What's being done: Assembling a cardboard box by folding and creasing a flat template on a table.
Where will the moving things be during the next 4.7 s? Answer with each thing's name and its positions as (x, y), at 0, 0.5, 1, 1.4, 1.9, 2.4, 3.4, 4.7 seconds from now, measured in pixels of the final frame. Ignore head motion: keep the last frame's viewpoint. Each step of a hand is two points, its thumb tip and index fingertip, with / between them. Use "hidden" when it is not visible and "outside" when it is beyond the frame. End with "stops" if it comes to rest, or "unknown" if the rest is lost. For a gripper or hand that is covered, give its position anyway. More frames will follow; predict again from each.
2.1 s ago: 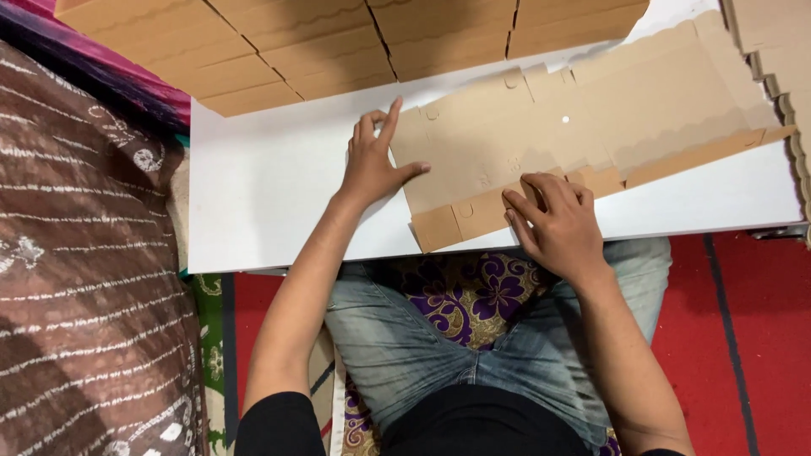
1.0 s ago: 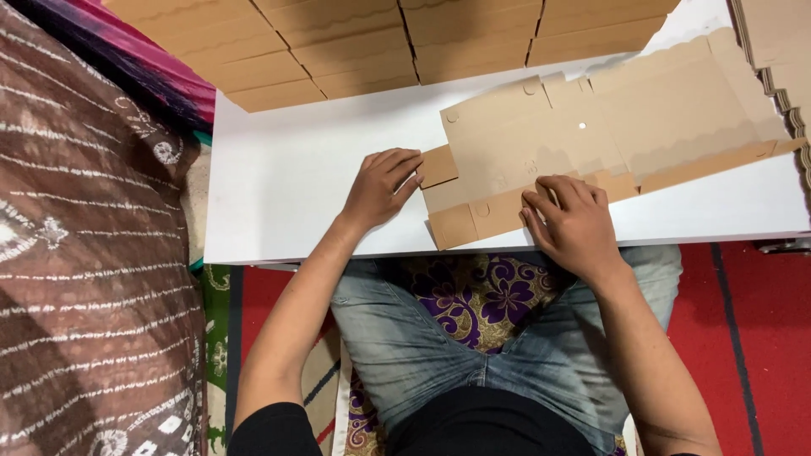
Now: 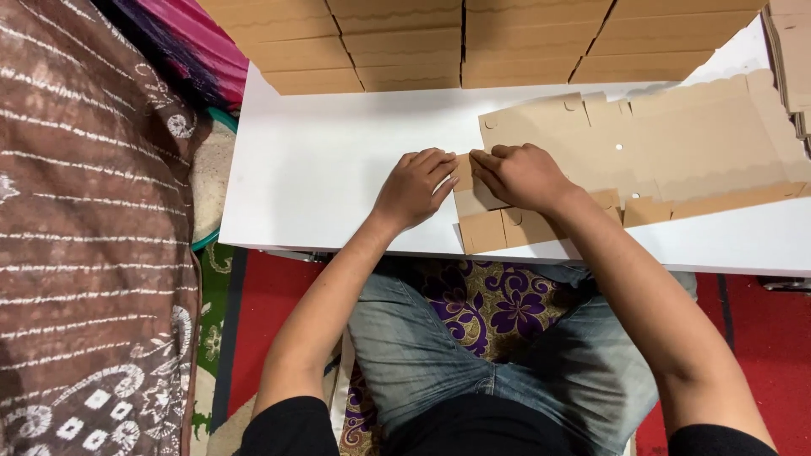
left hand: (455, 180)/(456, 167) (470, 171)/(471, 155) (460, 177)/(458, 159) (462, 176)/(456, 158) (463, 180)/(472, 155) (465, 176)/(465, 157) (477, 185)/(460, 158) (466, 180)/(462, 160)

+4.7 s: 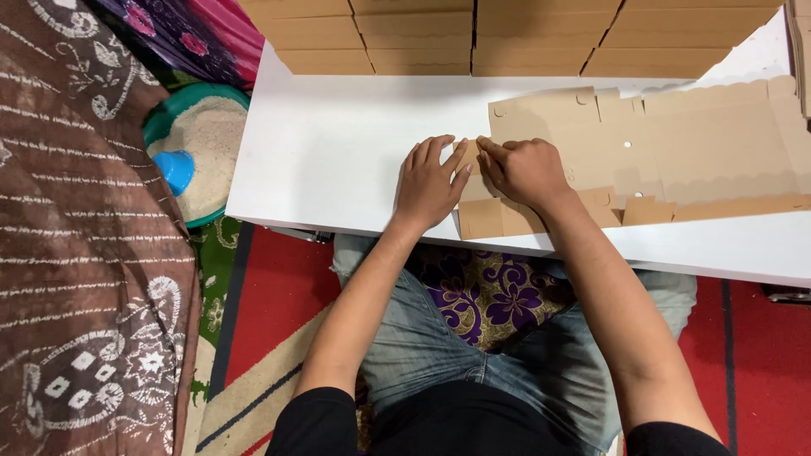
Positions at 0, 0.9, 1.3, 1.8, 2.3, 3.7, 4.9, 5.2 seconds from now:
left hand: (468, 166)/(466, 146) (466, 170)/(457, 146) (479, 156)/(483, 135) (468, 165)/(464, 146) (465, 158)/(469, 139) (458, 169)/(460, 147) stops
right hand: (488, 156)/(482, 146) (493, 157)/(500, 160) (492, 157)/(499, 161) (489, 157)/(501, 161) (488, 156)/(497, 159) (490, 151)/(495, 144) (492, 149)/(489, 142) (493, 151)/(489, 146)

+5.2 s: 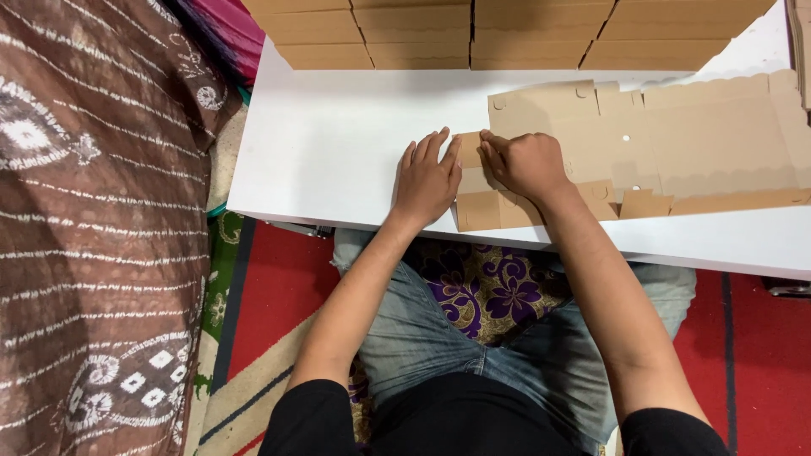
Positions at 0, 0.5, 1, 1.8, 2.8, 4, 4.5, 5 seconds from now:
flat brown cardboard box template: (631, 160) (632, 160) (632, 161) (632, 160) (619, 202) (600, 176) (597, 171) (598, 181)
left hand: (457, 162)/(458, 140) (459, 160)/(467, 138) (483, 148)/(497, 132) (477, 145)/(487, 131) (445, 187)/(448, 180) (470, 157)/(469, 100) (485, 148)/(484, 93) (475, 178)/(473, 160)
right hand: (492, 145)/(488, 141) (492, 145)/(492, 141) (499, 153)/(504, 149) (496, 150)/(502, 149) (481, 186)/(486, 179) (553, 156)/(550, 87) (543, 154)/(545, 104) (525, 178)/(527, 161)

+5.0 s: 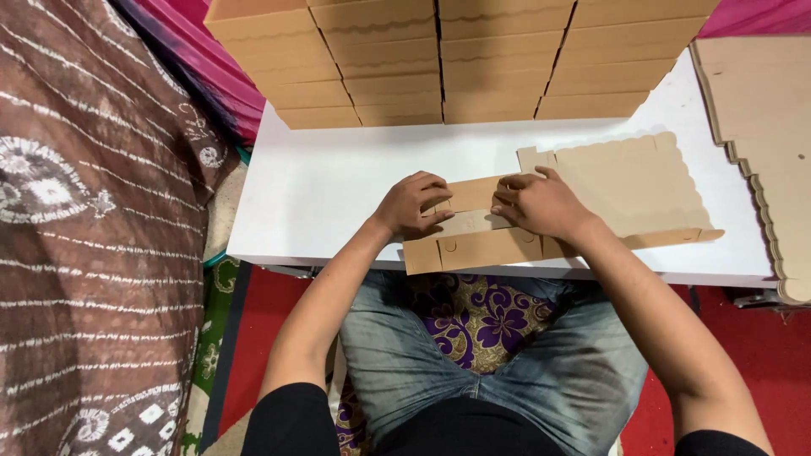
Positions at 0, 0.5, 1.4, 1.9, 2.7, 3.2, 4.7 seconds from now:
flat brown cardboard box template: (558, 209) (547, 205) (546, 203) (546, 205) (535, 210) (543, 208) (535, 207)
left hand: (452, 213)/(449, 198) (445, 202)/(449, 192) (442, 196)/(445, 193) (461, 212)/(448, 193) (448, 218)/(436, 189) (461, 212)/(458, 186) (458, 208)/(438, 180)
right hand: (495, 210)/(496, 196) (460, 205)/(459, 188) (462, 208)/(460, 190) (461, 214)/(457, 190) (487, 216)/(490, 195) (490, 193)/(494, 184) (474, 203)/(477, 191)

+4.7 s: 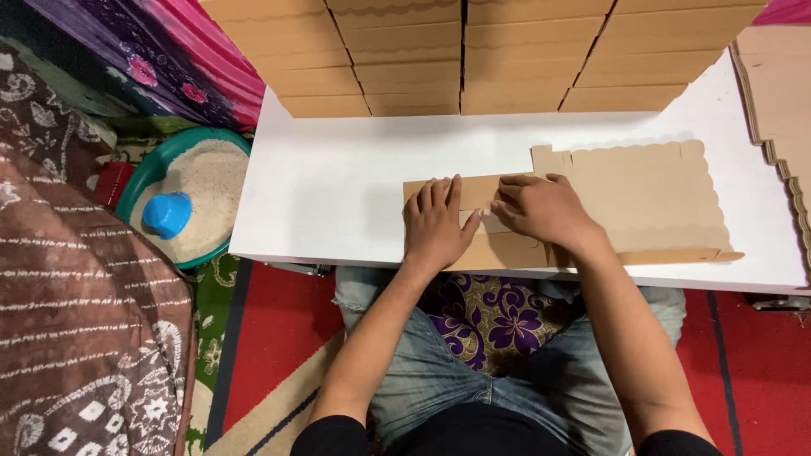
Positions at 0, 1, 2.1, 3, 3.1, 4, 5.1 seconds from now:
flat brown cardboard box template: (563, 213) (574, 208) (540, 209) (509, 203) stops
left hand: (479, 212)/(456, 180) (478, 205)/(464, 185) (469, 219)/(456, 184) (496, 170)/(488, 131) (494, 168)/(483, 125) (494, 172)/(497, 170) (518, 182)/(513, 164)
right hand: (497, 207)/(498, 193) (509, 204)/(503, 188) (508, 207)/(497, 182) (529, 172)/(528, 152) (528, 172)/(527, 151) (535, 181)/(516, 173) (534, 177)/(520, 169)

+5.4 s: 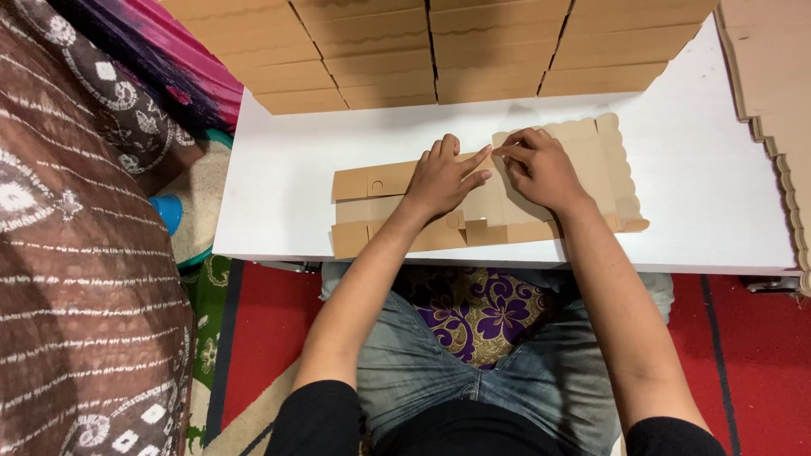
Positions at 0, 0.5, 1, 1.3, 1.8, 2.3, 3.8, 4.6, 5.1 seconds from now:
flat brown cardboard box template: (487, 190) (486, 192) (484, 197) (484, 196) (483, 195) (483, 195) (483, 197) (483, 198) (469, 199)
left hand: (489, 172)/(488, 153) (464, 158)/(465, 152) (494, 145)/(461, 139) (479, 151)/(457, 137) (461, 161)/(454, 155) (494, 155)/(463, 156) (458, 158)/(451, 149) (486, 154)/(464, 152) (471, 157)/(459, 156)
right hand: (512, 164)/(499, 156) (507, 168)/(496, 157) (509, 164)/(499, 160) (507, 166)/(496, 156) (509, 170)/(494, 164) (510, 171)/(500, 166) (513, 167)/(496, 161) (521, 161)/(511, 140) (519, 162)/(511, 147)

